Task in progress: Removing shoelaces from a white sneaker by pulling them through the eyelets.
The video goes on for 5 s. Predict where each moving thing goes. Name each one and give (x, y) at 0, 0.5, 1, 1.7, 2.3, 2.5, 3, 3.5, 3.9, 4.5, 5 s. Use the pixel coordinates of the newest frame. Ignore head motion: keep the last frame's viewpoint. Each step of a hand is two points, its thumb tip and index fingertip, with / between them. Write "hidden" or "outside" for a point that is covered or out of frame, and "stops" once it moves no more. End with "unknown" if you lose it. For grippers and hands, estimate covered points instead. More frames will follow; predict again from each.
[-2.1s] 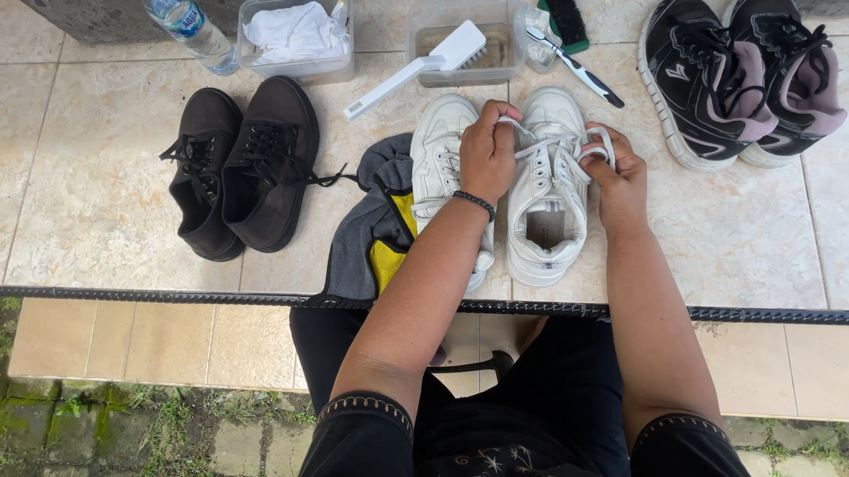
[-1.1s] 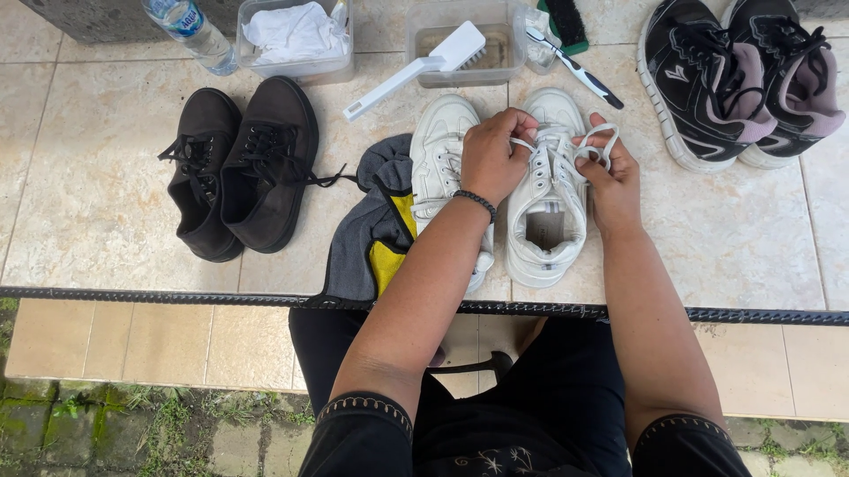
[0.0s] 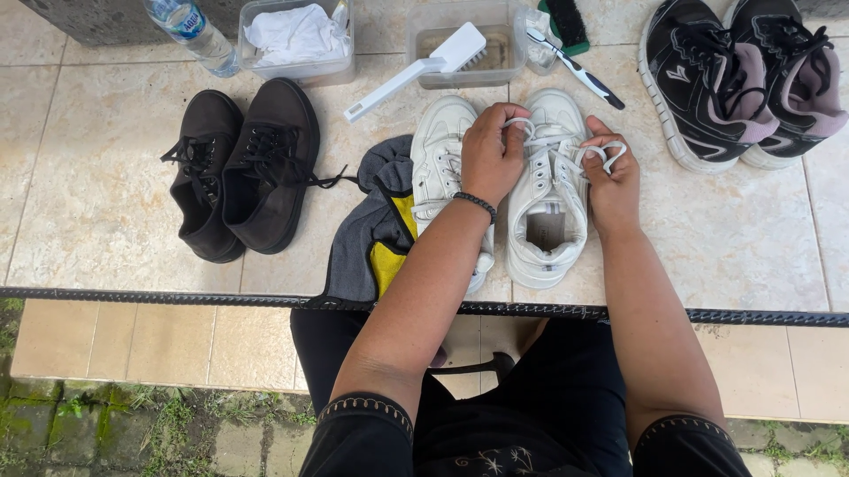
left hand: (516, 121)/(525, 115) (486, 115)/(498, 100) (527, 142)/(540, 131) (535, 141)/(536, 137) (532, 139)/(536, 127) (528, 134)/(531, 122) (523, 141)/(535, 123) (523, 137)/(535, 128) (522, 133)/(534, 125) (492, 116)/(496, 105) (526, 140)/(536, 132)
right hand: (590, 150)/(584, 147) (613, 145)/(611, 144) (587, 149)/(592, 132) (573, 150)/(578, 141) (572, 153)/(576, 148) (576, 151)/(578, 148) (576, 152)/(578, 147) (631, 140)/(629, 141) (653, 146)/(653, 143) (610, 147)/(615, 140) (593, 146)/(581, 137)

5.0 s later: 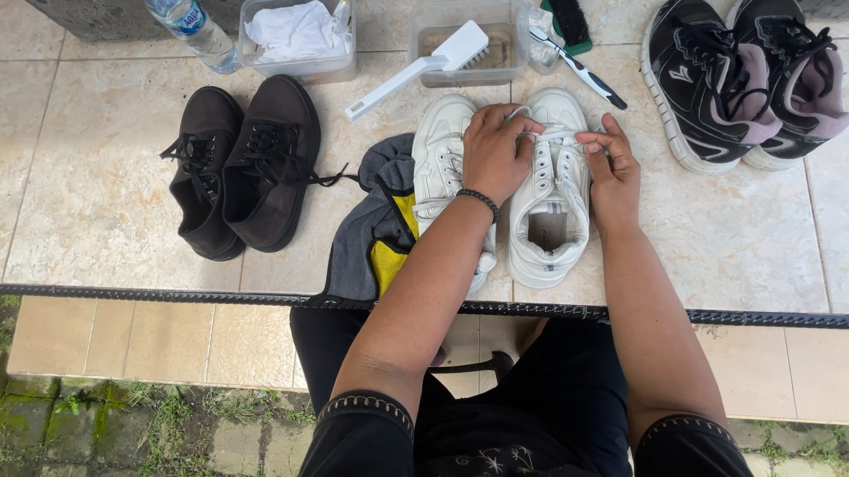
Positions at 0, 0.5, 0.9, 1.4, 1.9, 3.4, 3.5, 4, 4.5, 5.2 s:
left hand: (528, 138)/(538, 130) (526, 127)/(534, 123) (524, 134)/(530, 128) (514, 123)/(520, 120) (506, 140)/(523, 118) (530, 133)/(530, 128) (527, 134)/(528, 127) (520, 132)/(525, 124) (533, 141)/(527, 129) (510, 115)/(517, 108)
right hand: (596, 144)/(583, 136) (579, 149)/(579, 141) (602, 145)/(597, 145) (641, 147)/(639, 143) (630, 145)/(632, 142) (621, 140)/(620, 141) (621, 140)/(619, 141) (621, 140)/(620, 141) (622, 140)/(620, 141) (604, 139)/(612, 127)

